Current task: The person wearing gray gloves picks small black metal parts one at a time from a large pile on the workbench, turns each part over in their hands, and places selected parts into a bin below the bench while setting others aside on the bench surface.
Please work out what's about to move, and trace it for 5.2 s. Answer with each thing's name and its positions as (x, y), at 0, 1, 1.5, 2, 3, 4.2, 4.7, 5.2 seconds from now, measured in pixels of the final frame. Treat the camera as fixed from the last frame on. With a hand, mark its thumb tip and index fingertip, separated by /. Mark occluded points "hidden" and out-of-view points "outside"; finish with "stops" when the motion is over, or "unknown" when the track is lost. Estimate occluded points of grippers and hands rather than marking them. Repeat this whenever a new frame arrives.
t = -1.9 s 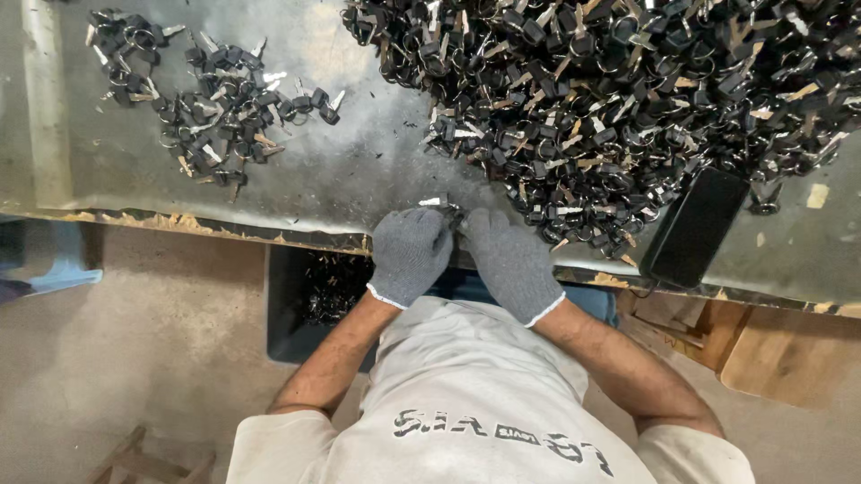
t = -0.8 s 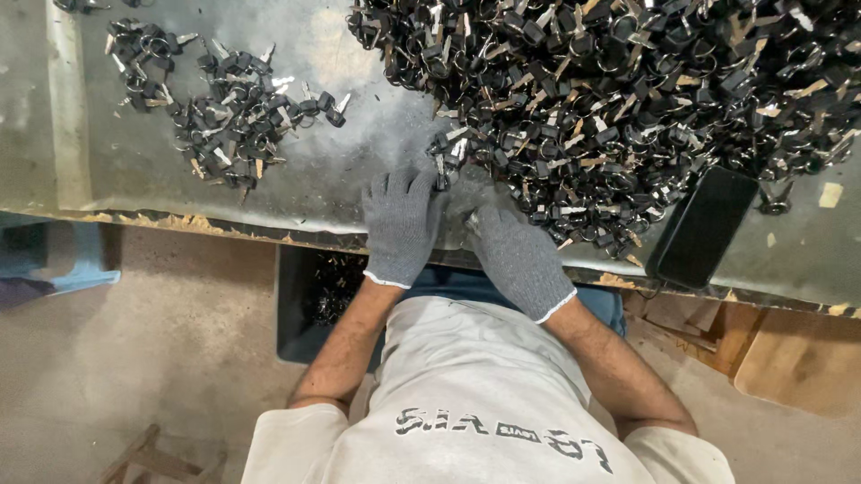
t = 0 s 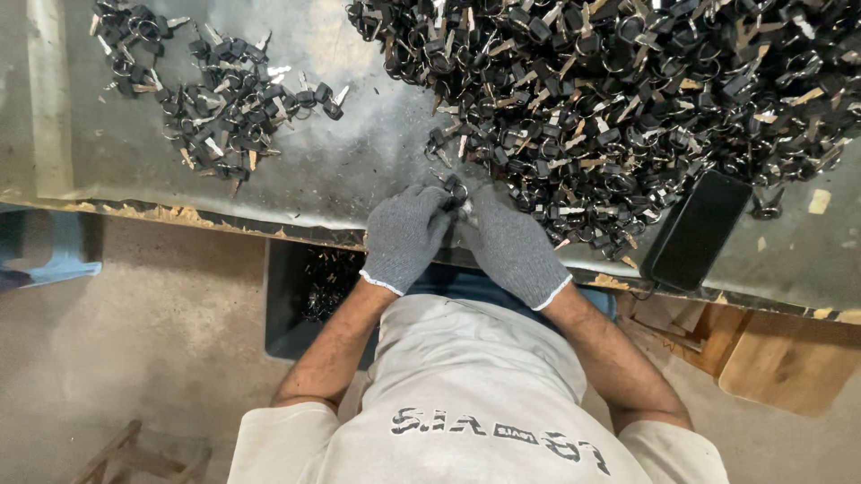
left hand: (448, 216)/(444, 201) (450, 215)/(450, 202) (448, 217)/(449, 203) (447, 221)/(450, 196) (440, 225)/(453, 206) (452, 228)/(442, 227) (448, 202)/(459, 180) (440, 213)/(440, 204)
right hand: (463, 230)/(474, 182) (484, 213)/(492, 190) (489, 222)/(491, 187) (475, 228)/(487, 188) (469, 225)/(474, 216) (484, 221)/(490, 215) (451, 253)/(462, 238) (475, 216)/(484, 188)

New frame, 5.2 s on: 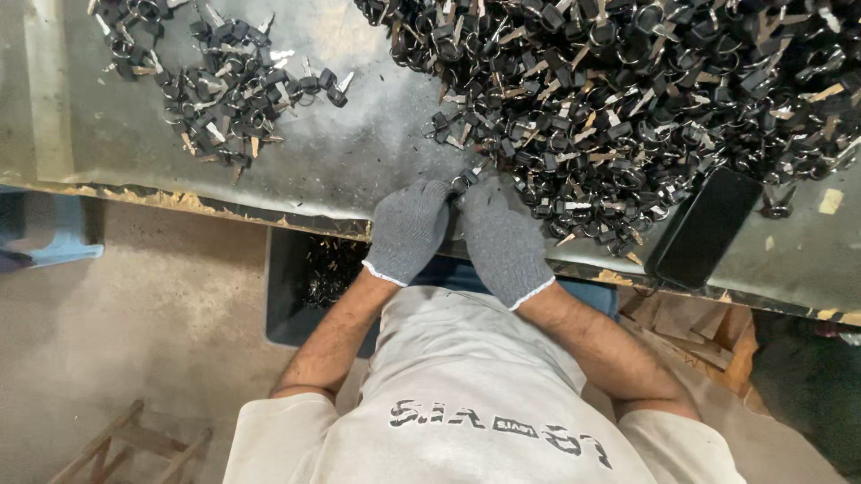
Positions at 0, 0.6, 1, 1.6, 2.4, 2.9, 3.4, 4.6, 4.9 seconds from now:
black-headed keys on ring: (463, 184) (467, 186) (456, 181) (469, 195) (315, 132) (278, 127) stops
black-headed keys on ring: (445, 128) (445, 128) (445, 128) (445, 128) (445, 128) (459, 184) (453, 183) (465, 183) (462, 185)
left hand: (444, 204)/(443, 195) (449, 207)/(451, 194) (444, 209)/(451, 178) (452, 210)/(443, 205) (391, 150)/(382, 140) (455, 206)/(440, 175) (443, 205)/(448, 188) (446, 207)/(449, 192) (447, 205)/(447, 182)
right hand: (479, 208)/(489, 180) (484, 210)/(497, 182) (473, 222)/(479, 200) (469, 227)/(489, 190) (474, 214)/(495, 179) (467, 225)/(484, 191) (470, 209)/(473, 195) (475, 209)/(486, 181) (472, 210)/(486, 191)

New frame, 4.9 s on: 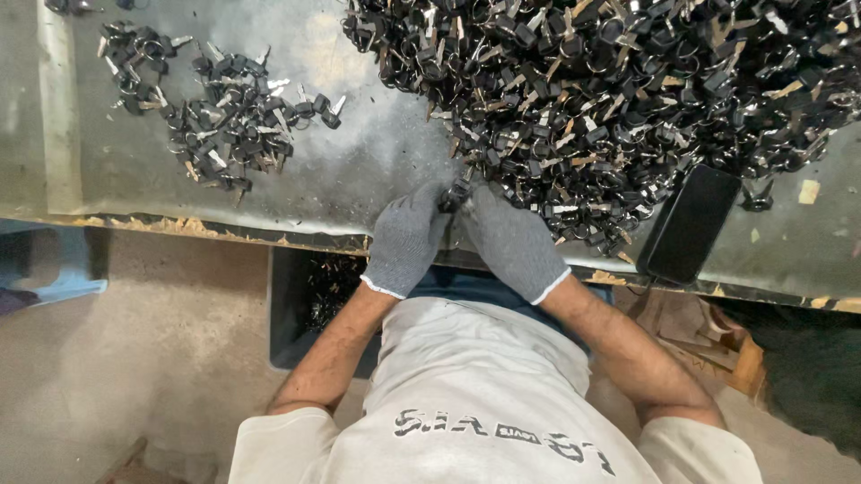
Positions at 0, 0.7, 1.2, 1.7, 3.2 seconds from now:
left hand: (441, 217)/(440, 195) (443, 218)/(440, 206) (439, 226)/(449, 204) (432, 218)/(417, 171) (447, 218)/(446, 207)
right hand: (466, 220)/(479, 201) (461, 226)/(474, 196) (467, 237)/(477, 230) (465, 253)/(475, 229) (469, 228)/(482, 203)

